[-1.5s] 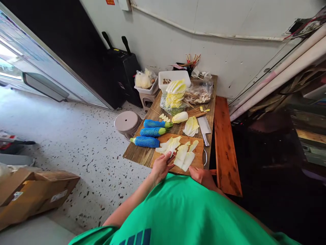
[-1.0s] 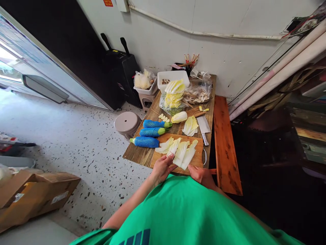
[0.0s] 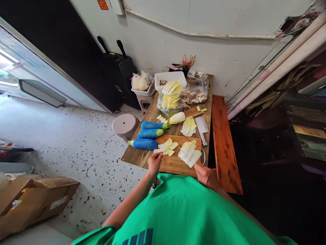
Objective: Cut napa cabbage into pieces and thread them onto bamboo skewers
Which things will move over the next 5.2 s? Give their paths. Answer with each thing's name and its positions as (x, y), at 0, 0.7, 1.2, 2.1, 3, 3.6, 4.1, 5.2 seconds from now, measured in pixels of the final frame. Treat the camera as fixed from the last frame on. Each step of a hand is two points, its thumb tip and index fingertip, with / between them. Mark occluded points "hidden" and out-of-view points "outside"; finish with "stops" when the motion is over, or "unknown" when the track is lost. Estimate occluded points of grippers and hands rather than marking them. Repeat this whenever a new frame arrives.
bamboo skewer loaded with cabbage pieces: (190, 154) (188, 152) (187, 154) (184, 159) (184, 160) (185, 160) (185, 160) (181, 159)
long pale cabbage strip: (166, 145) (166, 139) (171, 149) (173, 150) stops
left hand: (164, 153)/(164, 153) (167, 143)/(167, 144) (166, 152)/(168, 152) (168, 153)/(171, 152) (168, 153)/(170, 152) (170, 155)/(171, 156) stops

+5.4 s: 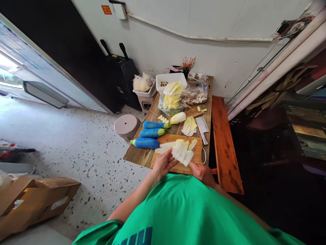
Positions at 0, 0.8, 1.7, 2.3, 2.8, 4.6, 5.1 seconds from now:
bamboo skewer loaded with cabbage pieces: (182, 153) (172, 152) (172, 153) (170, 134) (169, 138) (168, 141) (168, 141)
left hand: (170, 149)/(172, 151) (172, 145)/(172, 144) (170, 139)/(174, 137) (165, 143)/(167, 140) (169, 146)/(169, 144) (170, 148)/(170, 148) (166, 144)/(166, 145)
right hand: (191, 167)/(190, 171) (185, 147)/(183, 145) (182, 144)/(187, 148) (173, 152)/(173, 161) (172, 154)/(172, 164) stops

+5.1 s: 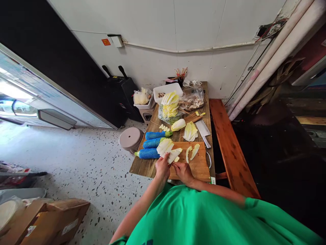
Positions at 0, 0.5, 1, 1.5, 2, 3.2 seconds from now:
left hand: (168, 153)/(168, 153) (165, 151)/(166, 151) (166, 152)/(166, 150) (167, 152)/(165, 148) (161, 151)/(161, 149) (154, 148)/(155, 143)

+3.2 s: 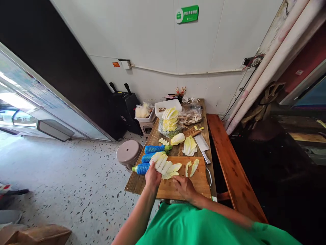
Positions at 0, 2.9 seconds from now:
bamboo skewer loaded with cabbage pieces: (165, 166) (171, 113)
left hand: (156, 161)/(157, 156) (170, 189)/(170, 187)
right hand: (174, 180)/(170, 181) (198, 127)/(198, 129)

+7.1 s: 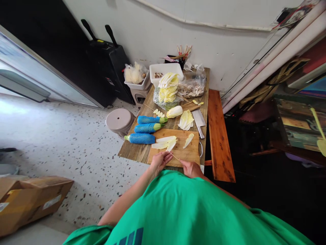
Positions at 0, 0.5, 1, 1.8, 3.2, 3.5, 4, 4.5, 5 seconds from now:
thin bamboo skewer: (176, 158) (177, 158) (179, 158) (183, 152) (194, 151) (186, 151) (181, 152) (190, 147) (188, 148)
small curved cabbage strip: (171, 146) (172, 147) (176, 147) (191, 151) (201, 150) (193, 150) (189, 151) (197, 148) (195, 148)
narrow yellowish cabbage strip: (188, 140) (188, 140) (188, 140) (188, 140) (187, 141) (179, 138) (171, 141) (183, 127) (183, 127)
left hand: (169, 152)/(167, 151) (170, 154)/(168, 152) (172, 152)/(172, 154) (188, 156)/(188, 158) (187, 144)/(187, 145) (178, 145)/(178, 145) (171, 148)/(170, 147) (172, 136)/(172, 135) (159, 140)/(157, 140)
right hand: (184, 166)/(178, 160) (185, 167)/(179, 161) (184, 165)/(178, 157) (189, 160)/(186, 163) (200, 160)/(197, 160) (193, 160)/(190, 160) (188, 161)/(185, 162) (196, 156)/(193, 157) (195, 156)/(191, 159)

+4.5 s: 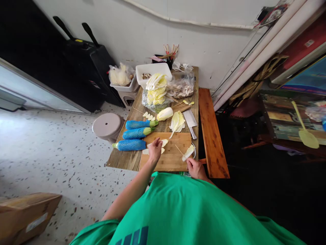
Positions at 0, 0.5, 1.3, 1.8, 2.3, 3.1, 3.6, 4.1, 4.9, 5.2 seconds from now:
thin bamboo skewer: (181, 152) (179, 153) (177, 155) (173, 159) (171, 160) (177, 156) (190, 145) (194, 143) stops
small curved cabbage strip: (188, 152) (186, 153) (183, 154) (179, 156) (179, 156) (184, 155) (198, 145) (200, 144) stops
narrow yellowish cabbage strip: (174, 128) (174, 128) (174, 128) (174, 128) (174, 128) (174, 128) (174, 128) (174, 128) (177, 136) (177, 137)
long white cabbage piece: (160, 143) (156, 147) (161, 149) (163, 145) (165, 145) (152, 146) hidden hidden hidden hidden
flat white cabbage piece: (146, 152) (146, 152) (146, 152) (146, 152) (146, 152) (146, 152) (146, 152) (146, 152) (146, 152) (174, 124)
left hand: (162, 142)/(162, 140) (150, 146)/(147, 146) (155, 148)/(155, 149) (158, 151)/(159, 151) (158, 152)/(160, 151) (153, 149)/(149, 144) (177, 132)/(175, 131) (177, 130)/(176, 129) (181, 132)/(178, 128) (178, 125)/(174, 125)
right hand: (188, 161)/(185, 162) (186, 161)/(183, 164) (183, 162)/(180, 166) (181, 166)/(177, 165) (180, 167)/(177, 167) (186, 164)/(183, 165) (198, 152)/(194, 155) (201, 149)/(197, 152) (203, 148)/(199, 150) (201, 148)/(197, 149)

